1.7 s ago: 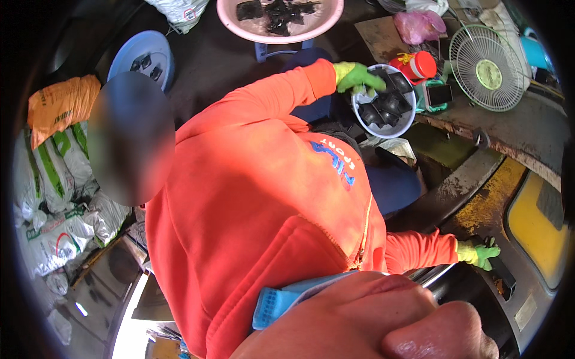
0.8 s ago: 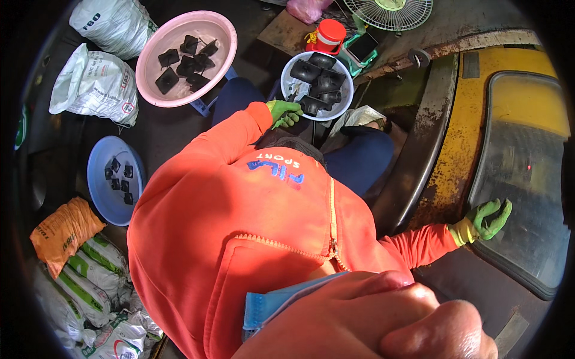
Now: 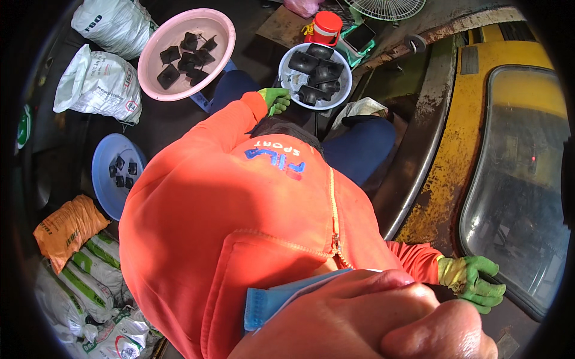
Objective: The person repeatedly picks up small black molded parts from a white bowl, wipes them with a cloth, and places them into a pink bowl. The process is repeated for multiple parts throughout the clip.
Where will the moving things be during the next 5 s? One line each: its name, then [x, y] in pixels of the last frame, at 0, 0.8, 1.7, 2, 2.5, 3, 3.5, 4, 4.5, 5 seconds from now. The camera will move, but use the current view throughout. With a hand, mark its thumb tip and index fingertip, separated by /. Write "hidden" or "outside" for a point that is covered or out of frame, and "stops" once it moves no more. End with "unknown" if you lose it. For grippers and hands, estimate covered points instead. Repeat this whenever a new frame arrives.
black molded horn part with square flange: [311, 95] [311, 95] [311, 95] [311, 95] [311, 95] [311, 95] [310, 95] [310, 95] [319, 79] [325, 83]
green-handled trimming knife: hidden [272, 107] [271, 108] [271, 108] [273, 108] [295, 107] [302, 102] [326, 110] [332, 106] hidden
left hand: [287, 91]/[288, 98] [286, 92]/[287, 97] [285, 92]/[287, 98] [284, 90]/[285, 97] [285, 88]/[288, 96] [304, 78]/[314, 85] [307, 81]/[313, 81] [322, 76]/[322, 80] [306, 79]/[311, 69] [333, 101]/[340, 70]
right hand: [498, 247]/[508, 256] [495, 275]/[504, 278] [486, 291]/[493, 282] [486, 284]/[492, 282] [483, 287]/[491, 283] [350, 102]/[350, 96] [343, 92]/[322, 87] [339, 95]/[335, 90] [340, 89]/[340, 90] [349, 101]/[338, 95]

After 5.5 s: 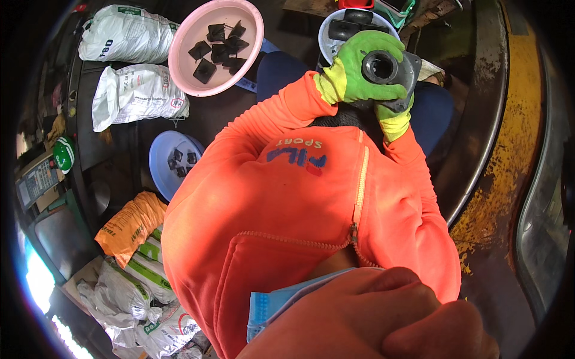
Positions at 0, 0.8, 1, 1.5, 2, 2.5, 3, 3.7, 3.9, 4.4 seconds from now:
black molded horn part with square flange: [388, 74] [383, 78] [401, 60] [393, 72] [401, 61] [396, 76] [399, 71] [382, 87] [403, 60] [392, 75]
left hand: [396, 94]/[399, 61] [373, 85]/[405, 65] [400, 82]/[408, 41] [398, 89]/[407, 65] [413, 78]/[411, 45] [396, 96]/[410, 77] [398, 86]/[409, 64] [369, 102]/[403, 88] [398, 84]/[415, 44] [400, 92]/[409, 67]
right hand: [370, 78]/[379, 58] [364, 84]/[368, 57] [375, 61]/[385, 46] [372, 87]/[378, 60] [378, 64]/[386, 47] [381, 86]/[381, 59] [375, 77]/[389, 53] [359, 94]/[367, 62] [374, 67]/[389, 43] [371, 84]/[382, 54]

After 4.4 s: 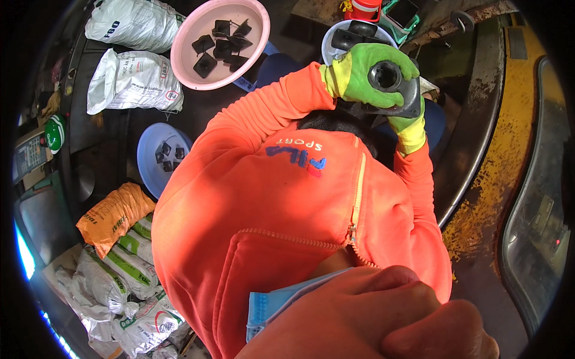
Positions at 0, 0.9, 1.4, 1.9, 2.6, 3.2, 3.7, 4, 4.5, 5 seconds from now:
black molded horn part with square flange: [392, 85] [405, 84] [392, 97] [359, 43] [374, 62] [367, 58] [360, 63] [361, 61] [363, 59] [369, 52]
green-handled trimming knife: hidden hidden hidden [376, 85] [394, 84] [415, 74] [384, 69] stops
left hand: [399, 101]/[410, 78] [406, 98]/[415, 72] [388, 112]/[409, 97] [364, 40]/[376, 40] [371, 57]/[374, 41] [340, 29]/[378, 34] [356, 49]/[377, 38] [355, 52]/[376, 37] [356, 42]/[380, 35] [365, 51]/[382, 24]
right hand: [371, 93]/[385, 65] [380, 82]/[389, 62] [364, 123]/[368, 79] [386, 74]/[370, 85] [406, 80]/[393, 69] [405, 68]/[408, 58] [388, 75]/[386, 60] [387, 79]/[385, 64] [397, 79]/[396, 66] [384, 82]/[384, 65]

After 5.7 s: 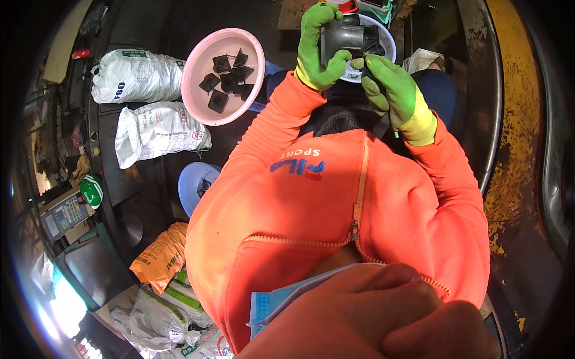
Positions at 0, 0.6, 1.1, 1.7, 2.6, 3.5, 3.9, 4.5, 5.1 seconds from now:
black molded horn part with square flange: [341, 39] [360, 57] [340, 58] [332, 57] [332, 47] [301, 40] [349, 34] [294, 28] [282, 36]
green-handled trimming knife: [376, 83] [392, 54] [371, 55] [363, 55] [360, 72] [377, 77] [377, 78] [387, 72] [378, 79]
left hand: [353, 56]/[330, 9] [315, 49]/[348, 19] [327, 33]/[357, 30] [317, 32]/[330, 26] [338, 51]/[326, 26] [265, 27]/[288, 15] [329, 48]/[334, 36] [277, 60]/[281, 36] [268, 51]/[266, 37]
right hand: [374, 62]/[355, 72] [376, 53]/[364, 34] [379, 58]/[369, 43] [367, 62]/[361, 49] [359, 76]/[353, 67] [367, 57]/[367, 44] [380, 37]/[373, 35] [396, 40]/[384, 37] [377, 50]/[368, 50]

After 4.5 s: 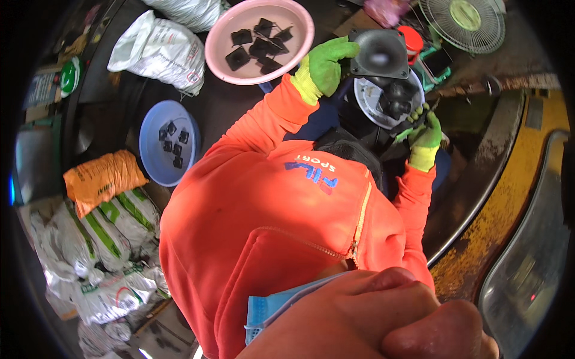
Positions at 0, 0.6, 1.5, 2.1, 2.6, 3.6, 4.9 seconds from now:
black molded horn part with square flange: [379, 54] [363, 50] [401, 98] [412, 116] [426, 123] [424, 123] [357, 45]
green-handled trimming knife: [407, 131] [395, 132] [397, 142] hidden hidden hidden [412, 123]
left hand: [343, 66]/[365, 52] [344, 54]/[347, 41] [402, 114]/[413, 85] [413, 135]/[426, 92] [435, 137]/[434, 103] [427, 140]/[438, 109] [376, 64]/[381, 48]
right hand: [432, 113]/[423, 104] [411, 110]/[404, 105] [421, 112]/[413, 102] [397, 120]/[408, 102] [414, 117]/[416, 103] [398, 119]/[416, 105] [437, 103]/[424, 96]

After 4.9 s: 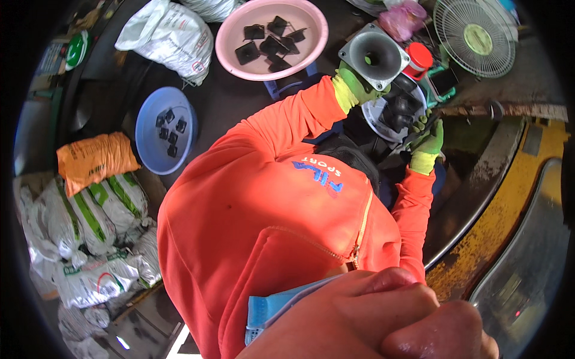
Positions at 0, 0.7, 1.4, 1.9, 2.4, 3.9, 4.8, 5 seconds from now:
black molded horn part with square flange: [374, 57] [214, 138] hidden hidden hidden hidden hidden hidden
green-handled trimming knife: [413, 136] [410, 142] [407, 147] [394, 124] [366, 105] [362, 111] stops
left hand: [388, 77]/[397, 63] [211, 138]/[211, 136] [273, 88]/[276, 81] [390, 141]/[395, 136] [372, 99]/[374, 108] [371, 108]/[371, 114] [374, 112]/[373, 119] [374, 113]/[373, 119]
right hand: [439, 121]/[428, 112] [423, 112]/[415, 111] [432, 130]/[424, 118] [399, 130]/[415, 122] [445, 329]/[457, 344] [435, 128]/[441, 117] [392, 140]/[399, 129] [393, 139]/[399, 128]

